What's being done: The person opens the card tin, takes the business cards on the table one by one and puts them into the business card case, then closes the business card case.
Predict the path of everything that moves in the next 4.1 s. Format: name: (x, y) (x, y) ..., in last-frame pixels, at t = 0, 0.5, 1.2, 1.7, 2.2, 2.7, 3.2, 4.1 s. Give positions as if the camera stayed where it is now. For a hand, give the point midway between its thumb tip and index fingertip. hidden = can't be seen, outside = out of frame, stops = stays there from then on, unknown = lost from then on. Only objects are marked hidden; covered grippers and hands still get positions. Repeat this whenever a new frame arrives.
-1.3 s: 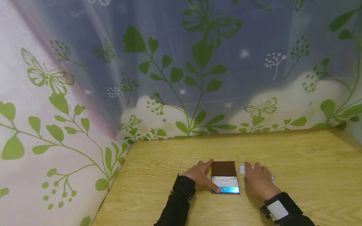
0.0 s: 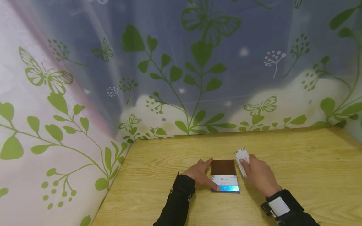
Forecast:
white floral business card: (243, 162) (237, 158) (232, 163) (230, 166) (228, 170) (228, 172) (227, 175) (226, 177)
right hand: (241, 160) (238, 156) (234, 162) (232, 164) (230, 168) (230, 170) (229, 170) (228, 172)

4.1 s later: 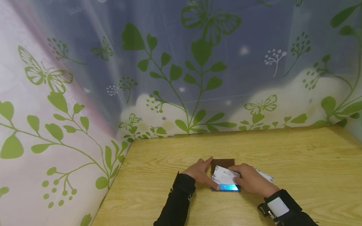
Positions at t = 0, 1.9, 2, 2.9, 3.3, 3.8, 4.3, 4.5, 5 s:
small stack of white floral business cards: (265, 176) hidden hidden (248, 172) (248, 174) (250, 176) (249, 175) (249, 175) (254, 179)
right hand: (228, 171) (240, 164) unknown

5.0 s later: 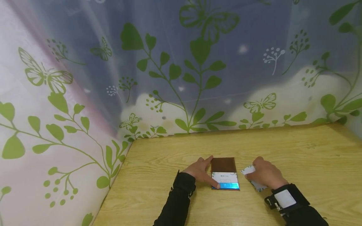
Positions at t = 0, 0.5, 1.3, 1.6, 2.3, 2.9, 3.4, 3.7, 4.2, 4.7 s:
small stack of white floral business cards: (253, 178) (254, 177) (240, 157) (232, 162) (229, 169) (227, 170) (227, 173) (227, 175) (227, 178) (227, 178)
right hand: (247, 168) (246, 169) (239, 153) (231, 160) (229, 168) (227, 167) (226, 169) (226, 170) (226, 173) (226, 173)

